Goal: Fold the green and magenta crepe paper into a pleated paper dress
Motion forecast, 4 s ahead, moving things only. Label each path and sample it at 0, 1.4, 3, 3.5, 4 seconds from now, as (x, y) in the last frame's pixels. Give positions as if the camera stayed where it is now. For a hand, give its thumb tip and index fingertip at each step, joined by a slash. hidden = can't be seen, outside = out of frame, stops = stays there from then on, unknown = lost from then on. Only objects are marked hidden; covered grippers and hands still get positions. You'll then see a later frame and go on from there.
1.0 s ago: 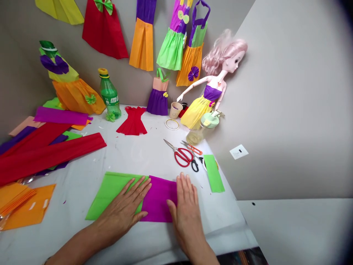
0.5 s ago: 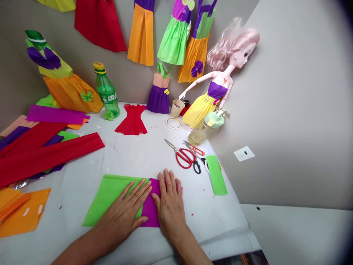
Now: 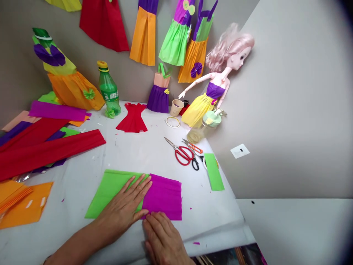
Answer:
left hand: (148, 205)/(153, 184) (147, 208)/(153, 188) (124, 180)/(128, 173) (129, 177)/(131, 178) (113, 215)/(119, 218)
right hand: (149, 241)/(144, 222) (186, 221)/(188, 203) (171, 185)/(168, 177) (169, 180)/(166, 182) (166, 201)/(159, 191)

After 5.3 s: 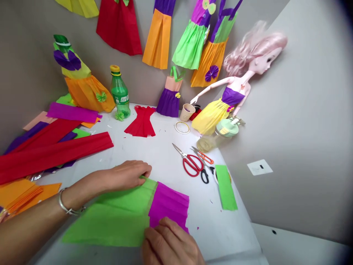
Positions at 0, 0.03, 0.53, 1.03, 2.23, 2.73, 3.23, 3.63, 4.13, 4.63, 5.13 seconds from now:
green and magenta crepe paper sheet: (138, 211) (137, 211) (136, 191) (137, 191) (141, 188) stops
left hand: (139, 179)/(142, 180) (139, 177)/(142, 178) (133, 160)/(137, 157) (112, 238)/(127, 209) unknown
right hand: (150, 236)/(141, 249) (149, 237)/(140, 250) (145, 230)/(138, 239) (145, 228)/(144, 233) (173, 204)/(172, 212) (173, 200)/(172, 208) (172, 199)/(173, 208) (173, 199)/(173, 207) (172, 199)/(172, 207) (172, 199)/(173, 207) (177, 199)/(177, 202)

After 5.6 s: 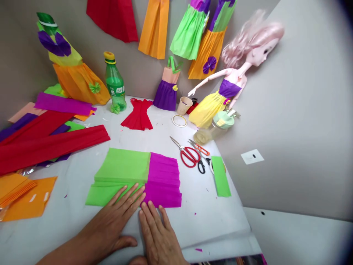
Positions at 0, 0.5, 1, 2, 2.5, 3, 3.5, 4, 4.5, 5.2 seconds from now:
left hand: (135, 234)/(146, 199) (138, 237)/(146, 198) (138, 237)/(145, 197) (124, 170)/(133, 159) (144, 152)/(143, 152) (144, 164)/(144, 169) (137, 171)/(140, 169) (146, 152)/(145, 152) (141, 171)/(146, 174) (141, 174)/(144, 178)
right hand: (125, 259)/(137, 214) (173, 234)/(183, 207) (128, 230)/(137, 194) (123, 232)/(137, 194) (129, 206)/(138, 184) (132, 202)/(139, 183) (134, 201)/(139, 184) (134, 200)/(139, 184) (135, 199)/(139, 184) (142, 199)/(141, 188)

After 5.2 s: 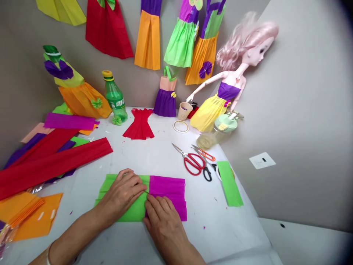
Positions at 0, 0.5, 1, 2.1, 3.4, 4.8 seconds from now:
left hand: (143, 186)/(146, 190) (141, 187)/(145, 192) (140, 189)/(146, 193) (129, 198)/(138, 187) (134, 193)/(141, 191) (139, 192)/(146, 195)
right hand: (145, 213)/(144, 201) (147, 213)/(145, 203) (147, 213)/(145, 204) (148, 208)/(143, 202) (151, 201)/(144, 201) (154, 209)/(145, 202)

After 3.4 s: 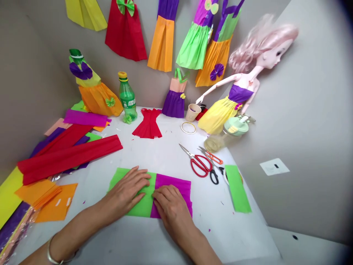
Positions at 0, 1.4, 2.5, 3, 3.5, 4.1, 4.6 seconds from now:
left hand: (142, 189)/(148, 188) (146, 189)/(153, 192) (155, 221)/(156, 180) (152, 219)/(149, 178) (153, 215)/(153, 181) (149, 208)/(155, 184) (155, 218)/(156, 184)
right hand: (158, 198)/(151, 198) (160, 206)/(152, 199) (154, 207)/(151, 198) (158, 205)/(151, 198) (155, 206)/(151, 197) (133, 206)/(150, 178) (147, 203)/(166, 179)

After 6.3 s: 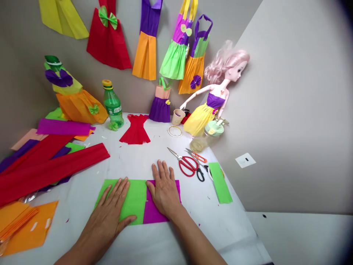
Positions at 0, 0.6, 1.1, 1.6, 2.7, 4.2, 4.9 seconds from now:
green and magenta crepe paper sheet: (138, 202) (140, 203) (140, 204) (140, 204) (138, 200) (137, 192) (139, 189)
left hand: (136, 215)/(130, 184) (128, 189)/(132, 171) (132, 190)/(131, 185) (132, 197)/(131, 195) (121, 195)/(124, 190) (105, 205)/(105, 204) (111, 189)/(107, 193)
right hand: (148, 182)/(153, 165) (169, 173)/(165, 163) (155, 188)/(154, 171) (156, 192)/(157, 186) (163, 190)/(166, 190) (171, 200)/(168, 203) (169, 187)/(169, 193)

